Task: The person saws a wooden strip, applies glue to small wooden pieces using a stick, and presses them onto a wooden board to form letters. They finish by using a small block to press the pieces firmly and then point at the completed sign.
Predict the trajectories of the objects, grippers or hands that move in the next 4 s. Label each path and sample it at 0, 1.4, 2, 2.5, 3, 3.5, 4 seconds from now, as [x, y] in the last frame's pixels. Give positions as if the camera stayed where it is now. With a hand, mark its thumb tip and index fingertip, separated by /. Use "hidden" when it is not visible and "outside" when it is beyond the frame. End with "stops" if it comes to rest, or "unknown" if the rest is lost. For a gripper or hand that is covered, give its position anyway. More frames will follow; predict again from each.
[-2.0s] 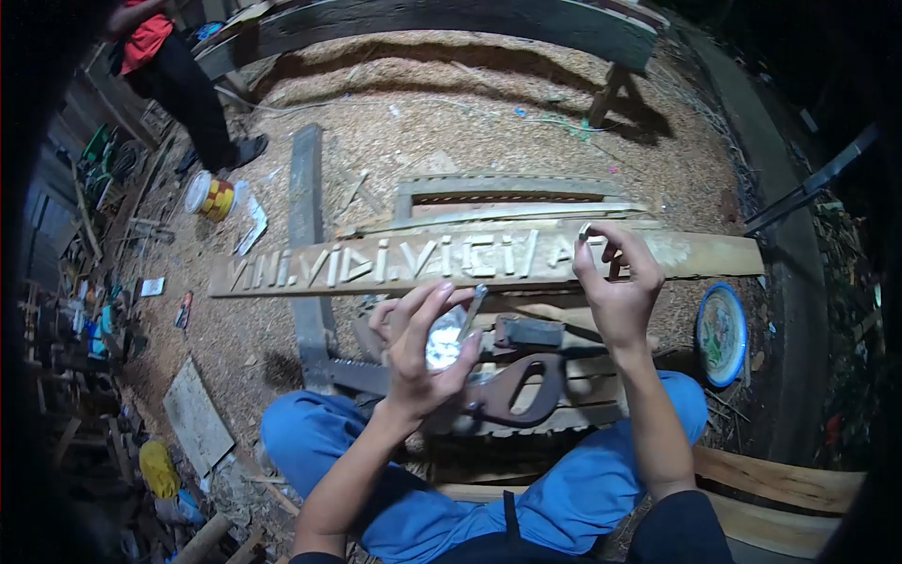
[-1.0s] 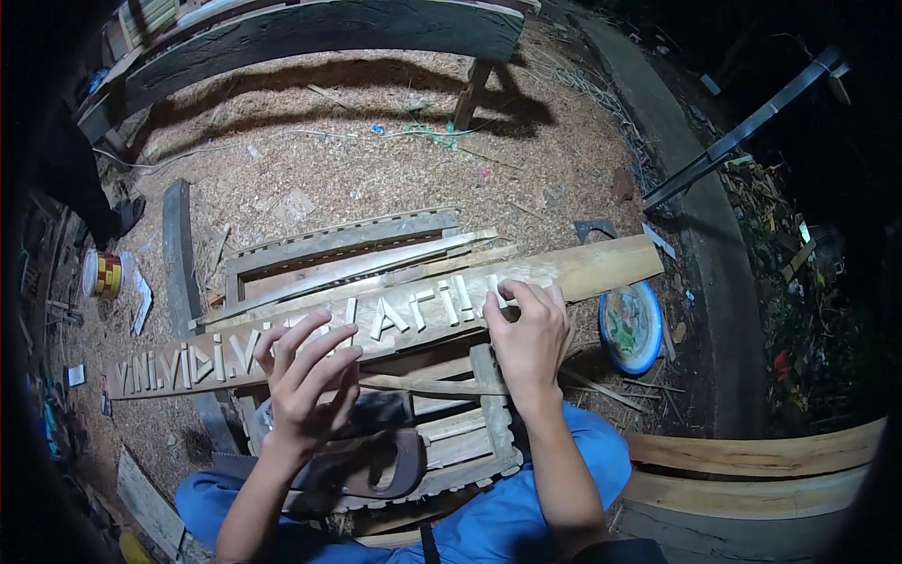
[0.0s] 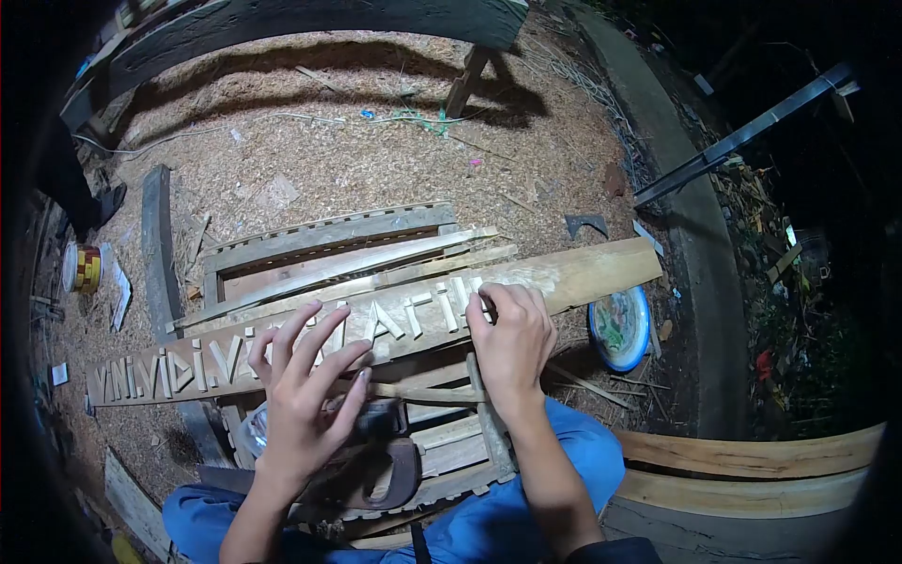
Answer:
left hand: [360, 375]/[362, 346] [356, 394]/[359, 364] unknown
right hand: [477, 296]/[485, 291] [492, 314]/[483, 294] [492, 317]/[484, 294] [494, 320]/[486, 298] [497, 329]/[491, 299] [495, 335]/[491, 299] [495, 336]/[487, 300]

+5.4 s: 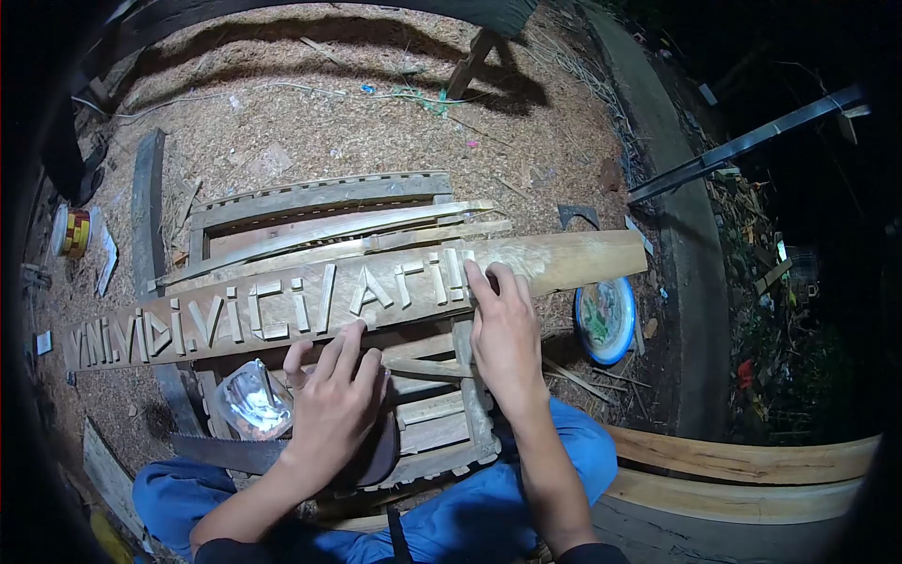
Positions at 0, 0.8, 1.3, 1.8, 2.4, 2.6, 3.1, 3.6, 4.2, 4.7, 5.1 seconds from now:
left hand: [378, 375]/[369, 355] [378, 376]/[370, 357] [379, 376]/[370, 359] [377, 376]/[370, 359] [378, 375]/[370, 358] [378, 375]/[369, 358] [376, 377]/[368, 359] [375, 376]/[368, 358] [376, 377]/[368, 360] [383, 377]/[373, 357] [373, 417]/[367, 386]
right hand: [483, 305]/[474, 260] [480, 294]/[476, 263] [470, 280]/[474, 264] [470, 280]/[474, 263] [469, 284]/[471, 257] [470, 284]/[471, 256] [470, 290]/[475, 261] [476, 297]/[475, 265] [478, 297]/[476, 266] [484, 294]/[483, 257] [419, 339]/[420, 310]

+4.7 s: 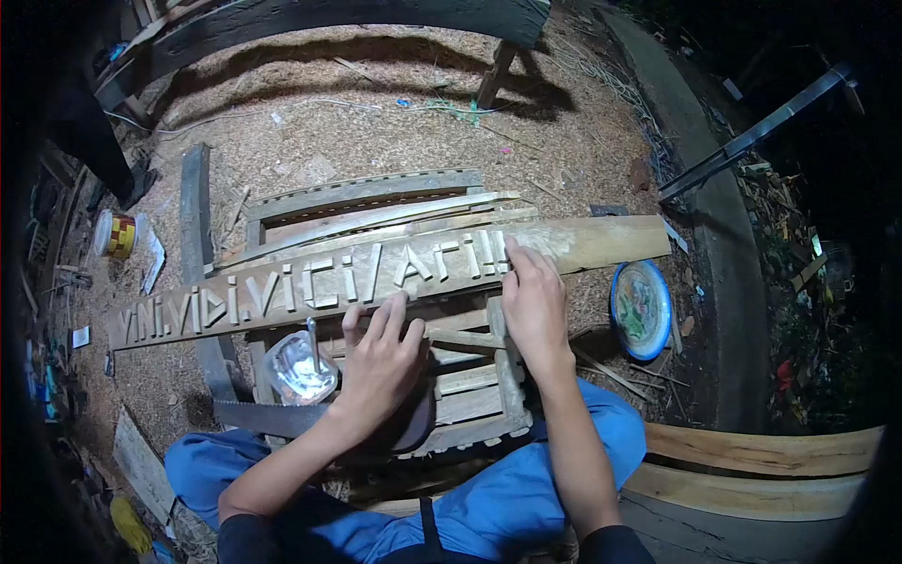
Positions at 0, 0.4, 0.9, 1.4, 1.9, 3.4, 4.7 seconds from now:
left hand: [422, 342]/[413, 323] [410, 370]/[406, 339] [331, 408]/[324, 387] [311, 414]/[305, 390] [313, 401]/[311, 382] [317, 384]/[314, 366] [409, 391]/[413, 363]
right hand: [513, 268]/[510, 235] [454, 300]/[454, 274] [390, 364]/[372, 338] [389, 353]/[369, 321] [379, 347]/[363, 318] [376, 344]/[368, 323] [485, 295]/[504, 231]

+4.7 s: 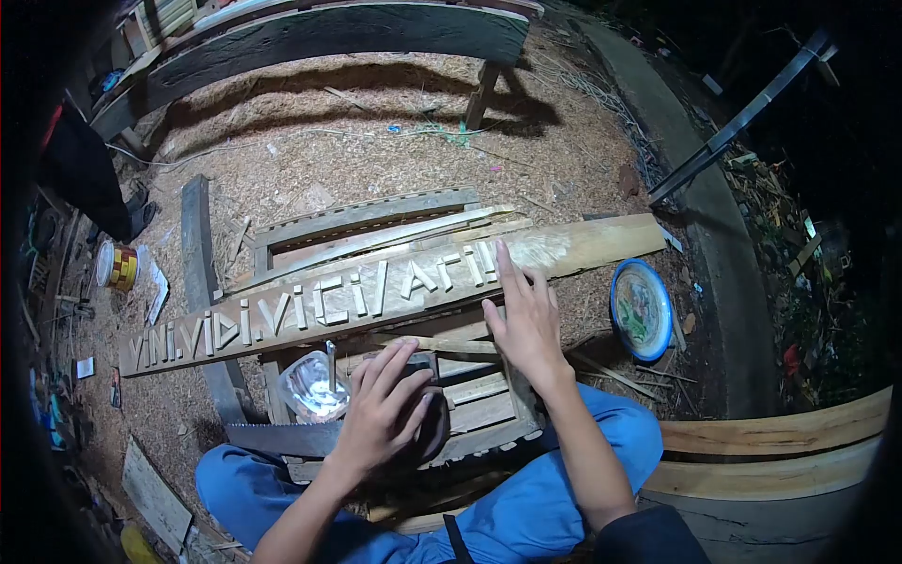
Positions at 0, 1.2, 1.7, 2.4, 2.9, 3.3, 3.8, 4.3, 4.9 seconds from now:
right hand: [490, 303]/[502, 240] [484, 297]/[504, 234] [478, 299]/[491, 242] [474, 298]/[483, 244] [474, 298]/[490, 242] [480, 303]/[502, 238] [487, 305]/[512, 237] stops

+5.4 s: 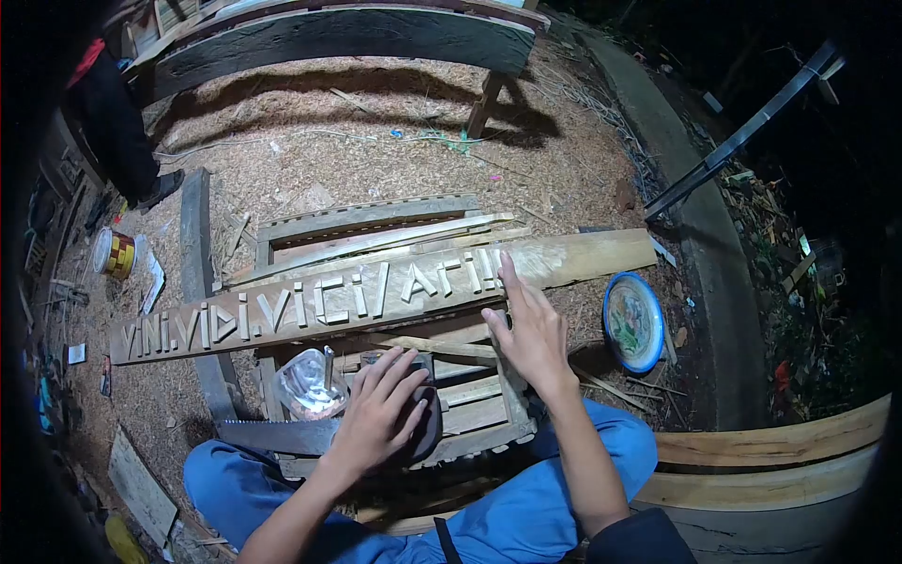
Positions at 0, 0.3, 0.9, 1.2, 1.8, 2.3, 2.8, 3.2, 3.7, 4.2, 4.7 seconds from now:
thin glue stick applicator: [328, 368] [328, 368] [328, 368] [328, 368] [328, 368] [321, 360] [323, 376] [329, 373] [321, 394] [328, 361] [320, 369]
left hand: [420, 404]/[421, 369] [421, 402]/[422, 367] [419, 403]/[421, 367] [397, 411]/[399, 380] [298, 420]/[286, 395] [319, 422]/[279, 367] [320, 420]/[278, 360] [311, 416]/[254, 350] [314, 421]/[262, 353] [315, 420]/[259, 355] [313, 414]/[258, 348]
right hand: [488, 310]/[509, 250] [486, 308]/[509, 249] [485, 312]/[502, 250] [465, 318]/[482, 261] [354, 393]/[348, 380] [317, 379]/[322, 358] [318, 376]/[312, 364] [326, 382]/[318, 366] [317, 401]/[311, 386] [323, 369]/[316, 355] [320, 380]/[311, 368]

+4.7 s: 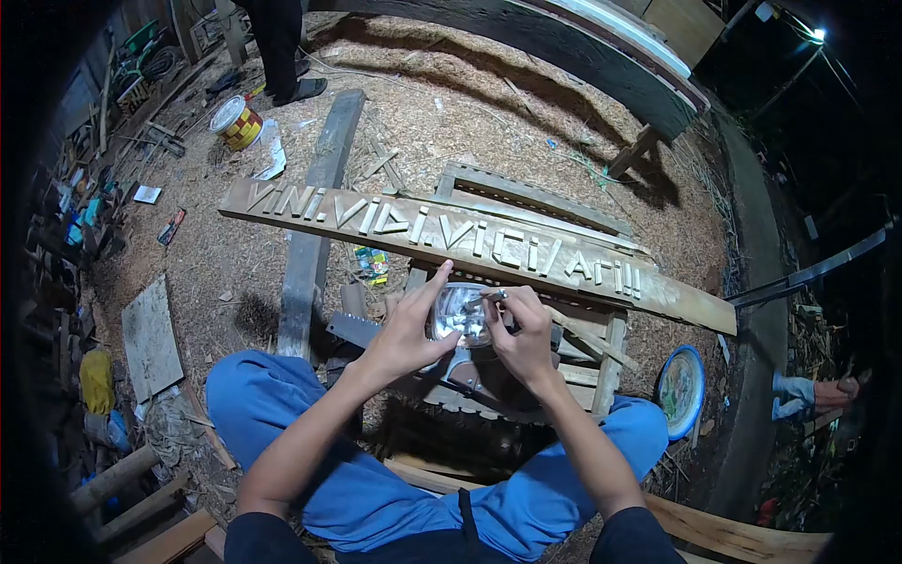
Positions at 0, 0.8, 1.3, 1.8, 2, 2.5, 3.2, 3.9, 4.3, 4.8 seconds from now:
thin glue stick applicator: [488, 298] [492, 294] [492, 294] [486, 299] [487, 297] [475, 306] [459, 320] [481, 318] [476, 318] [468, 317]
left hand: [456, 334]/[444, 254] [444, 311]/[455, 255] [431, 331]/[451, 268] [448, 342]/[457, 262] stops
right hand: [487, 305]/[487, 292] [492, 299]/[496, 292] [491, 300]/[499, 292] [486, 302]/[488, 297] [487, 301]/[488, 293] [474, 309]/[467, 290] [461, 329]/[455, 317] [485, 318]/[489, 307] [479, 318]/[479, 308] [471, 319]/[476, 307]

